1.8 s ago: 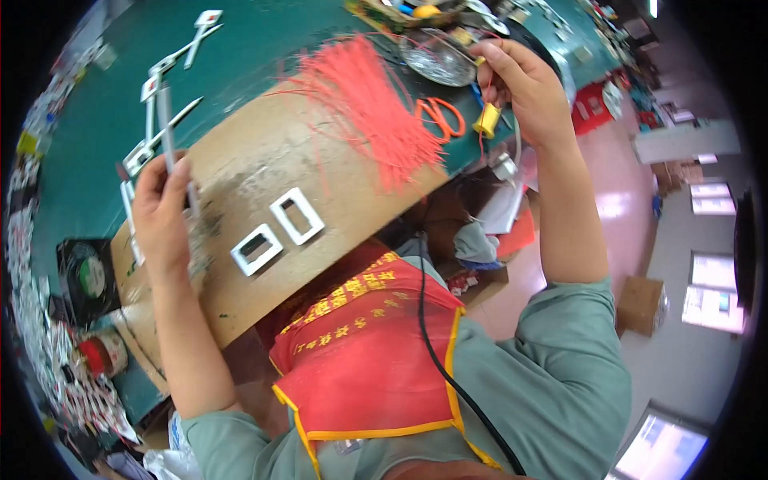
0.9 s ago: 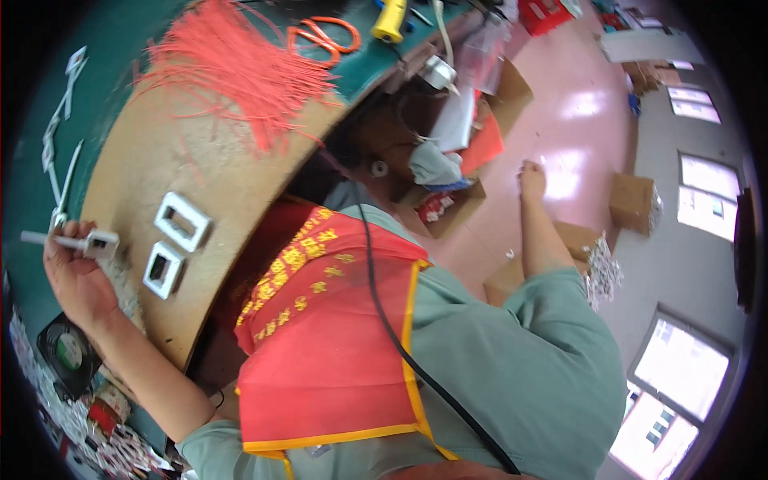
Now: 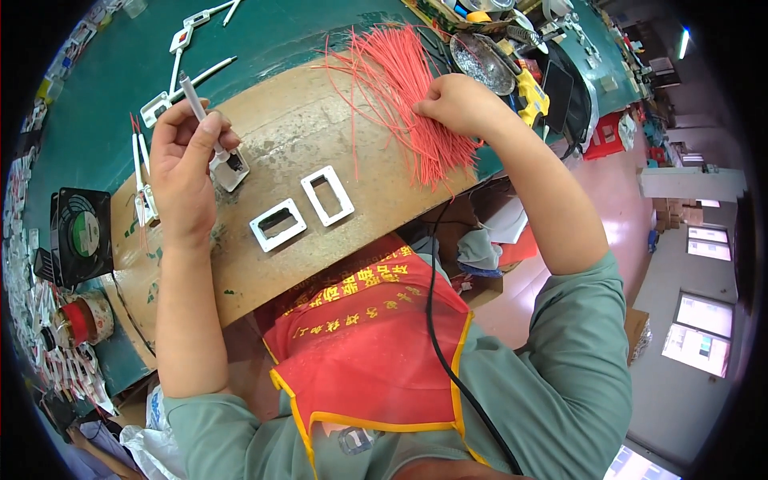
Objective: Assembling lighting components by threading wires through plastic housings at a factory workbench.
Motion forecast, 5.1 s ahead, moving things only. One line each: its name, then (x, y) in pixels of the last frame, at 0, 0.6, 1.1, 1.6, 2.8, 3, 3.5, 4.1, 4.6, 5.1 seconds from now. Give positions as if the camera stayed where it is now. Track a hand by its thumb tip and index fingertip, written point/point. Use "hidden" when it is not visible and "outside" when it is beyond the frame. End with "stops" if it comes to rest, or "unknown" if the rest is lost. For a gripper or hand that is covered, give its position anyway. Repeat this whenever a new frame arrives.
white plastic housing with stem: (216, 142) (219, 142) (216, 147) (237, 144) stops
pair of red wires: hidden (446, 97) (451, 97) outside outside (194, 2) outside outside (220, 14) (233, 4)
left hand: (211, 120)/(206, 106) (215, 121)/(210, 106) (202, 118)/(205, 109) (238, 127)/(246, 117) (241, 123)/(250, 114) (240, 121)/(251, 113) (247, 127)/(254, 115) unknown
right hand: (417, 109)/(438, 110) (447, 99)/(449, 108) (453, 91)/(450, 101) outside outside outside outside outside (218, 7)/(226, 5) outside/(227, 5)

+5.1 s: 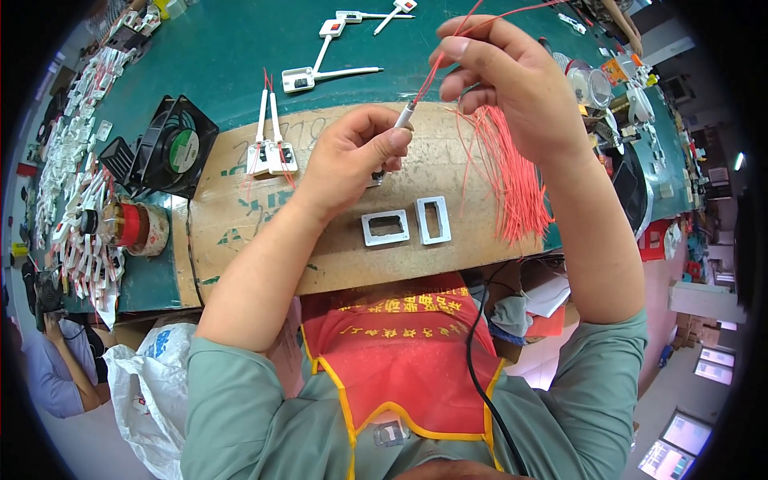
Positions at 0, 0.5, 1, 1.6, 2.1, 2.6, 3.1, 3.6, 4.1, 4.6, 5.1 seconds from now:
white plastic housing with stem: (391, 144) (390, 145) (389, 145) (387, 143) (386, 142) (377, 146) (378, 146) (376, 147) (379, 144) (326, 117) (318, 118)
pair of red wires: (451, 42) (444, 53) (440, 49) (428, 43) (426, 51) (407, 63) (401, 60) (396, 60) (394, 71) (278, 51) (266, 62)
right hand: (456, 35)/(440, 37) (419, 77)/(421, 82) (413, 63)/(424, 65) (420, 57)/(423, 73) (406, 69)/(400, 69) (391, 79)/(401, 92) (392, 60)/(395, 70) (380, 70)/(394, 84) (391, 54)/(397, 70) (370, 152)/(372, 146) (352, 153)/(360, 154)

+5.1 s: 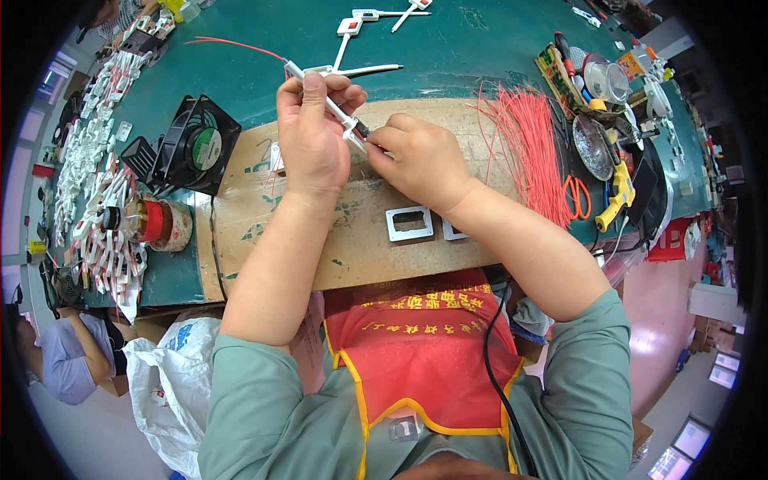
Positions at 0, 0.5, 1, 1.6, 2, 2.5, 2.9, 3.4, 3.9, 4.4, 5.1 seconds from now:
white plastic housing with stem: (340, 115) (330, 112) (338, 110) (346, 98) (243, 151) stops
pair of red wires: (286, 61) (279, 67) (306, 75) (334, 77) (293, 96) (254, 119) stops
white plastic housing with stem: (343, 73) (343, 73) (343, 73) (343, 73) (343, 73) (345, 73) (386, 89) (381, 121) (371, 137) (372, 139) (394, 152)
pair of red wires: hidden hidden hidden hidden hidden hidden hidden hidden hidden (549, 144) (438, 130)
left hand: (308, 78)/(315, 78) (284, 72)/(299, 76) (292, 70)/(311, 71) (285, 63)/(283, 61) (234, 84)/(194, 74) (375, 92)/(349, 68) (398, 105)/(369, 69) (381, 103)/(384, 95) (349, 87)/(368, 86) (346, 89)/(370, 95) (396, 100)/(421, 112)
right hand: (374, 150)/(383, 150) (381, 158)/(391, 158) (394, 145)/(395, 135) (387, 130)/(385, 138) (307, 125)/(312, 134) (390, 71)/(393, 61) (418, 65)/(419, 59) (515, 119)/(529, 125) (531, 153)/(541, 160) (547, 141)/(548, 150) (442, 129)/(443, 145)

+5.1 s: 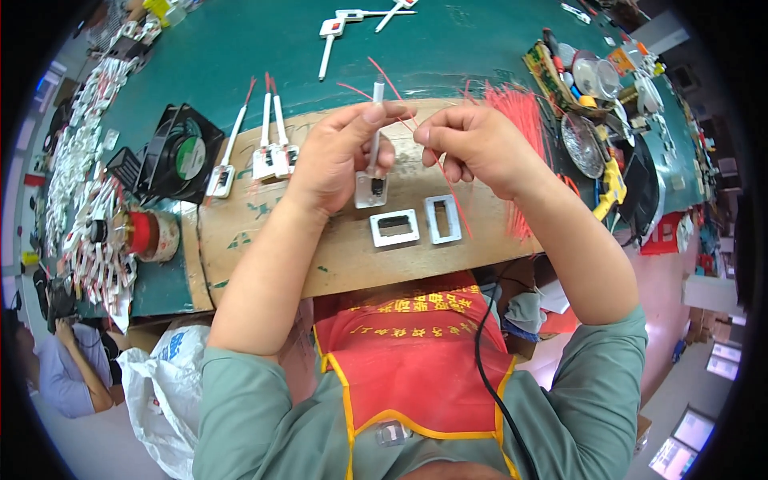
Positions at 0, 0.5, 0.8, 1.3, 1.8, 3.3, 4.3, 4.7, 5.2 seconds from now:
white plastic housing with stem: (374, 156) (350, 139) (350, 141) (346, 137) (353, 142) (370, 149) stops
pair of red wires: (420, 132) (385, 144) (381, 150) (382, 150) (460, 97) (373, 16) (378, 8) (387, 9) (388, 14)
left hand: (375, 103)/(402, 114) (341, 86)/(374, 92) (342, 89)/(372, 93) (349, 90)/(372, 94) (350, 90)/(378, 102) (377, 112)/(394, 133) unknown
right hand: (424, 130)/(426, 147) (425, 202)/(428, 216) (416, 188)/(408, 203) (407, 189)/(391, 200) (458, 93)/(434, 98) (366, 14)/(355, 20) (376, 3)/(362, 8) (385, 3)/(369, 8) (388, 7)/(372, 13)

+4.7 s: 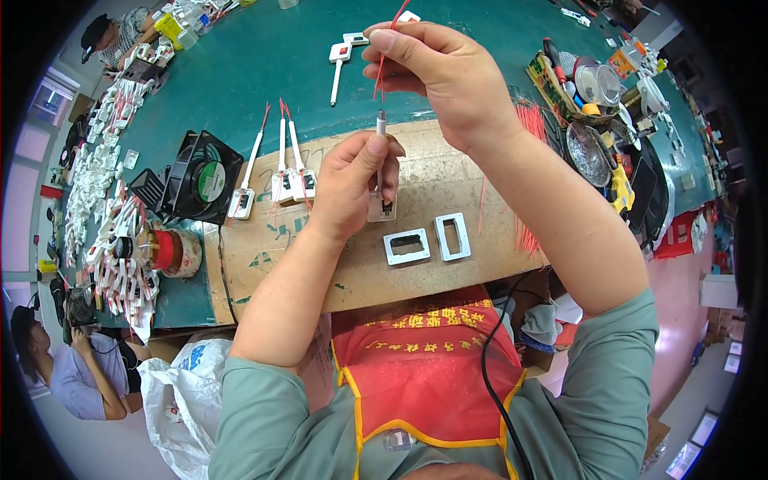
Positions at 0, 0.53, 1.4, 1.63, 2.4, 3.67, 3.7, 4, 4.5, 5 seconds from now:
white plastic housing with stem: (380, 175) (381, 176) (384, 175) (384, 177) (379, 181) (367, 193) (367, 196) (366, 193) (375, 191) (368, 190)
pair of red wires: (388, 41) (388, 45) (395, 50) (397, 51) (375, 79) (389, 92) (389, 95) (386, 95) (393, 95) (387, 93)

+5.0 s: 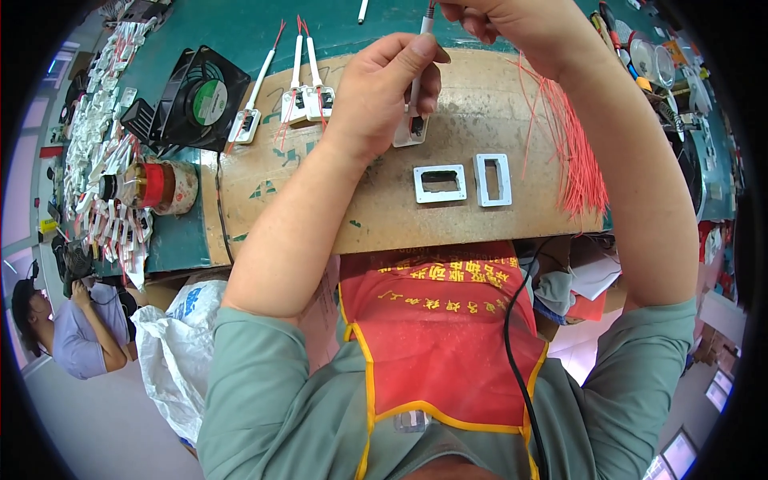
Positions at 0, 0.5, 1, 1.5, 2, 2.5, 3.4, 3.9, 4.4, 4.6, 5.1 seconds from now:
white plastic housing with stem: (415, 94) (372, 64) (361, 58) (346, 58) (348, 48) (348, 50) (393, 32) (291, 79) stops
pair of red wires: (432, 7) outside (313, 1) (296, 17) (317, 29) (320, 32) (372, 9) (289, 57) stops
white plastic housing with red switch: outside outside outside outside outside outside outside outside outside outside (456, 3)
left hand: (427, 39)/(444, 62) (338, 12)/(362, 21) (322, 15)/(350, 24) (291, 17)/(321, 19) (282, 16)/(318, 15) (287, 17)/(323, 15) (319, 10)/(285, 0) (467, 98)/(408, 2) (475, 81)/(436, 10) (475, 76)/(440, 14) (457, 72)/(432, 19)
right hand: outside/(432, 2) (415, 83)/(418, 74) (394, 90)/(405, 84) (397, 99)/(406, 97) (420, 93)/(431, 108) (414, 100)/(414, 112) (443, 57)/(438, 72) (388, 12)/(387, 12) outside outside (485, 30)/(466, 20)

